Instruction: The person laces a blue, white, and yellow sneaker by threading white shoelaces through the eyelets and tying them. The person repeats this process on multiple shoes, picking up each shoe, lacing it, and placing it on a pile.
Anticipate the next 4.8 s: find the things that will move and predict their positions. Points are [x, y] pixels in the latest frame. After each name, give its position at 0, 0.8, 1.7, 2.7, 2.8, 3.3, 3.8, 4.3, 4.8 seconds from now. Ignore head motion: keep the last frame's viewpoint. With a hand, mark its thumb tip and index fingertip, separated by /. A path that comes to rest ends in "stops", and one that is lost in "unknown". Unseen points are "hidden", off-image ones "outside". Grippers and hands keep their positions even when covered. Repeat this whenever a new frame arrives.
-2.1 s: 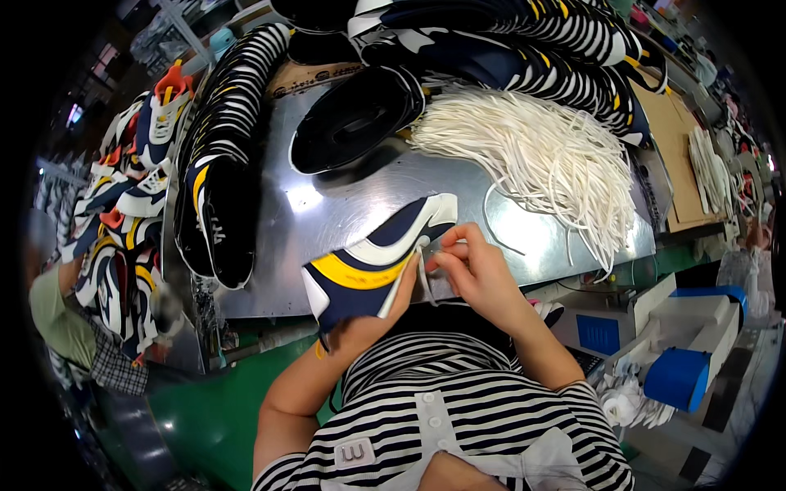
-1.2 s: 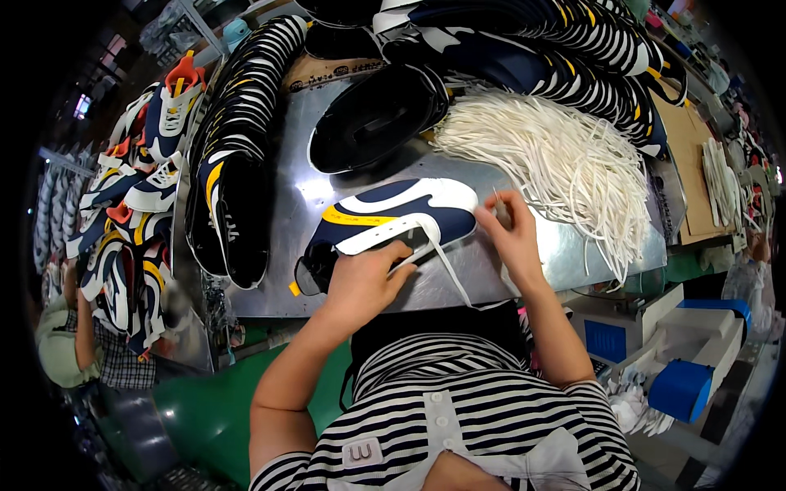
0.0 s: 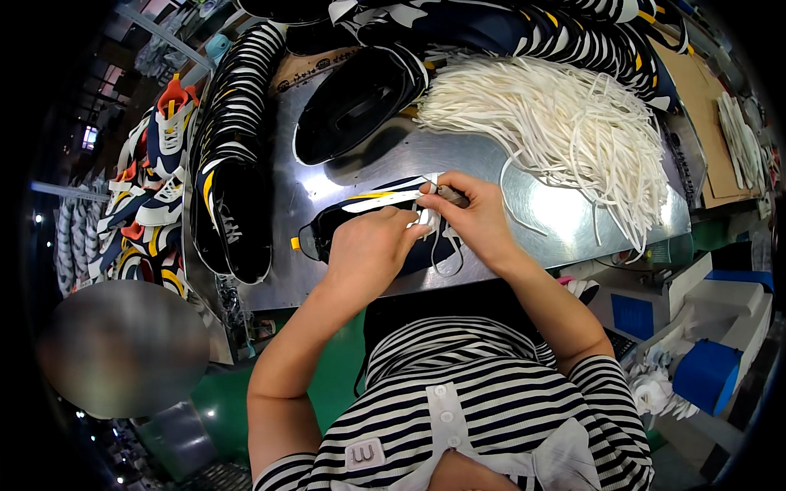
navy, white and yellow sneaker upper: [375, 209] [401, 206] [391, 228] [421, 234] [429, 245] [420, 232] [419, 233] [424, 235] [424, 239]
white shoelace: [432, 227] [436, 222] [427, 279] [324, 227] [311, 246] [436, 242] [436, 248] [433, 251] [466, 259]
small lacing awl: [450, 194] hidden [494, 214] [533, 217] [539, 223] [513, 222] [485, 222] [495, 212] [484, 220]
left hand: [424, 231]/[415, 223] [425, 227]/[419, 224] [407, 246]/[418, 258] [186, 240]/[183, 241] [158, 265]/[158, 266] [403, 240]/[397, 237] [405, 238]/[402, 236] [391, 235]/[394, 236] [466, 223]/[460, 216]
right hand: [421, 200]/[427, 195] [449, 240]/[455, 237] [458, 231]/[480, 194] [505, 221]/[515, 206] [514, 225]/[523, 210] [471, 221]/[491, 206] [460, 224]/[477, 216] [473, 210]/[475, 214] [466, 242]/[463, 235]

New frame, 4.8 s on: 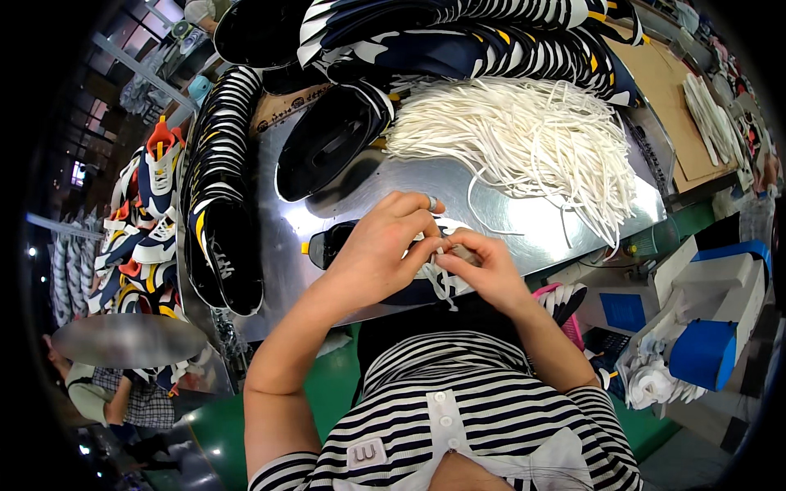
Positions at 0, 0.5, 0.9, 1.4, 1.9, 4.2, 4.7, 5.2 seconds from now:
navy, white and yellow sneaker upper: [399, 260] [391, 267] [399, 257] [397, 260] [394, 261] [416, 268] [415, 264] [416, 258]
small lacing awl: [457, 238] [447, 246] [447, 265] hidden hidden hidden hidden hidden
left hand: [434, 242]/[428, 236] [410, 234]/[418, 255] [417, 259]/[413, 255] [414, 265]/[413, 271] [412, 257]/[415, 278] [390, 303]/[384, 293] [424, 288]/[408, 274] [425, 289]/[416, 275]
right hand: [439, 259]/[436, 254] [428, 250]/[431, 226] [433, 270]/[441, 245] [439, 268]/[444, 262] [426, 265]/[434, 263] [443, 213]/[445, 207] [460, 277]/[459, 262] [450, 291]/[453, 285]

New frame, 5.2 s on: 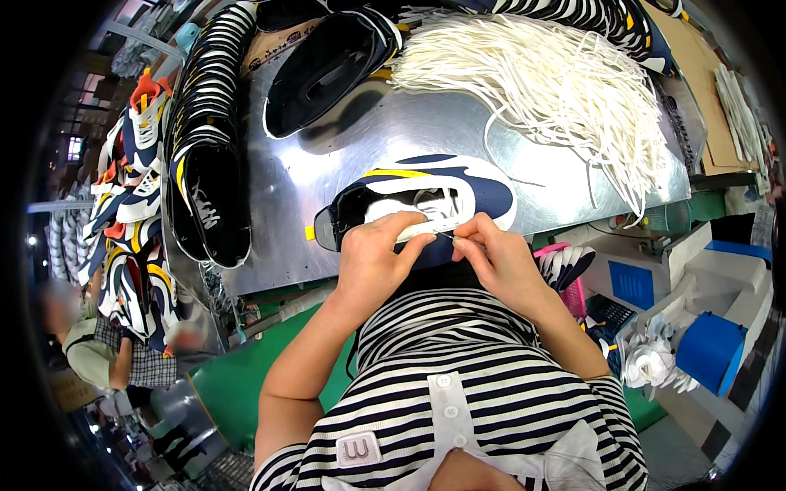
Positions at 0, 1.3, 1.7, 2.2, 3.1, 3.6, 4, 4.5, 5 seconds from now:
navy, white and yellow sneaker upper: [420, 203] [422, 225] [402, 231] [402, 225] [416, 213] [413, 213] [364, 206] [239, 247] [159, 254]
white shoelace: [436, 211] [448, 229] [430, 238] [432, 242] [431, 216] [432, 215] [351, 220] [217, 260] [146, 246]
small lacing awl: hidden hidden [441, 202] [461, 227] [484, 216] [481, 216] [511, 164] hidden hidden
left hand: [430, 239]/[419, 222] [430, 273]/[416, 236] [419, 222]/[387, 200] [410, 225]/[388, 202] [397, 208]/[376, 184] [388, 204]/[372, 178] [314, 209]/[304, 177] [185, 278]/[159, 281] [147, 281]/[149, 258]
right hand: [457, 243]/[461, 236] [456, 173]/[452, 154] [422, 208]/[420, 198] [441, 226]/[446, 204] [465, 216]/[471, 206] [462, 213]/[466, 204] [473, 180]/[484, 161] [276, 183]/[262, 190] [170, 227]/[169, 229]

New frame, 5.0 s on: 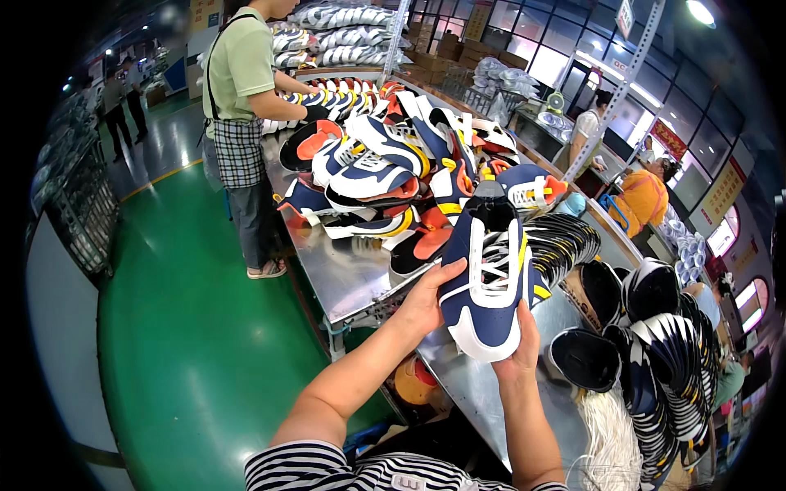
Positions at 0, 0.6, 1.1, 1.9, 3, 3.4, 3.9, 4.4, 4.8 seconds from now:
navy, white and yellow sneaker upper: [486, 277] [468, 271] [463, 279] [462, 299] [474, 316] [480, 318] [485, 430] [512, 428] [506, 431]
white shoelace: [494, 260] [473, 259] [464, 269] [458, 296] [469, 306] [466, 312] [477, 428] [483, 459] [500, 440]
left hand: [461, 258]/[476, 258] [444, 254]/[458, 256] [437, 264]/[446, 266] [431, 280]/[443, 276] [428, 309]/[425, 289] [444, 327]/[445, 303] [472, 411]/[470, 397] [509, 410]/[509, 408] [515, 399]/[519, 392]
right hand: [521, 303]/[502, 285] [498, 293]/[480, 278] [492, 301]/[475, 287] [488, 320]/[474, 302] [498, 341]/[485, 319] [500, 344]/[483, 323] [505, 433]/[492, 415] [490, 444]/[498, 435] [522, 445]/[521, 447]

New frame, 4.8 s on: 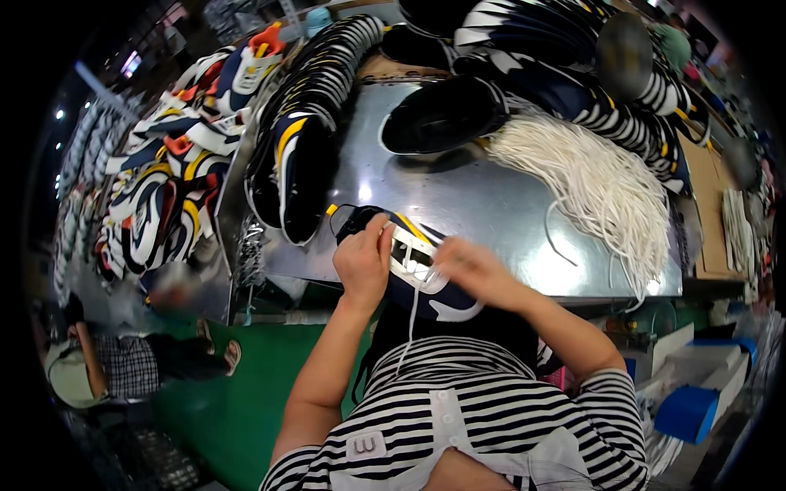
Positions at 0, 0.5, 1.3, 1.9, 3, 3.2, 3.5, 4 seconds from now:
navy, white and yellow sneaker upper: [415, 264] [427, 243] [443, 258] [435, 245] [477, 145] [437, 163] [443, 203] [431, 202]
white shoelace: [415, 280] [425, 289] [429, 297] [449, 247] [663, 262] [647, 289] [609, 341] [363, 334]
left hand: [388, 229]/[382, 220] [409, 216]/[405, 206] [436, 234]/[432, 216] [426, 193]/[422, 185] [430, 94]/[429, 91] [407, 105]/[404, 103] [438, 166]/[416, 136] [364, 347]/[363, 349]
right hand: [445, 263]/[448, 265] [426, 294]/[428, 278] [436, 316]/[439, 309] [474, 279]/[467, 268] unknown

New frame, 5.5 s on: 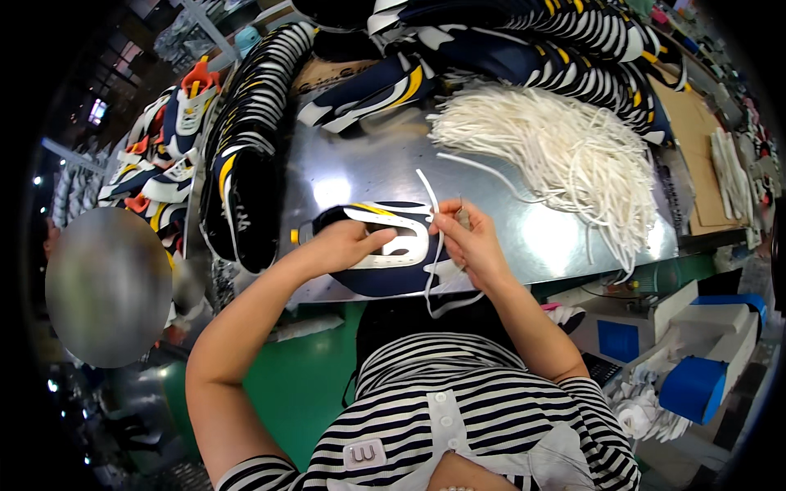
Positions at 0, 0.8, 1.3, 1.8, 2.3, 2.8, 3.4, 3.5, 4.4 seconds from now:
navy, white and yellow sneaker upper: [383, 248] [398, 220] [388, 232] [369, 248] [377, 239] [416, 292] [405, 237] [392, 231] [393, 197]
white shoelace: [437, 245] [419, 252] [426, 255] [421, 263] [422, 260] [423, 266] [424, 274] [424, 276] [426, 256]
small lacing awl: hidden [458, 255] hidden hidden hidden hidden hidden [505, 219] [454, 231]
left hand: [393, 228]/[378, 241] [409, 223]/[415, 214] [415, 237]/[419, 228] [411, 254]/[412, 238] [409, 250]/[417, 240] [466, 298]/[472, 269] [425, 253]/[436, 240] [418, 253]/[424, 238] [410, 241]/[402, 227]
right hand: [439, 216]/[436, 216] [432, 252]/[437, 256] [440, 246]/[443, 236] [423, 238]/[431, 221] [431, 251]/[440, 236] [470, 286]/[484, 260] [495, 240]/[505, 209] [476, 232]/[482, 212] [431, 235]/[431, 241]

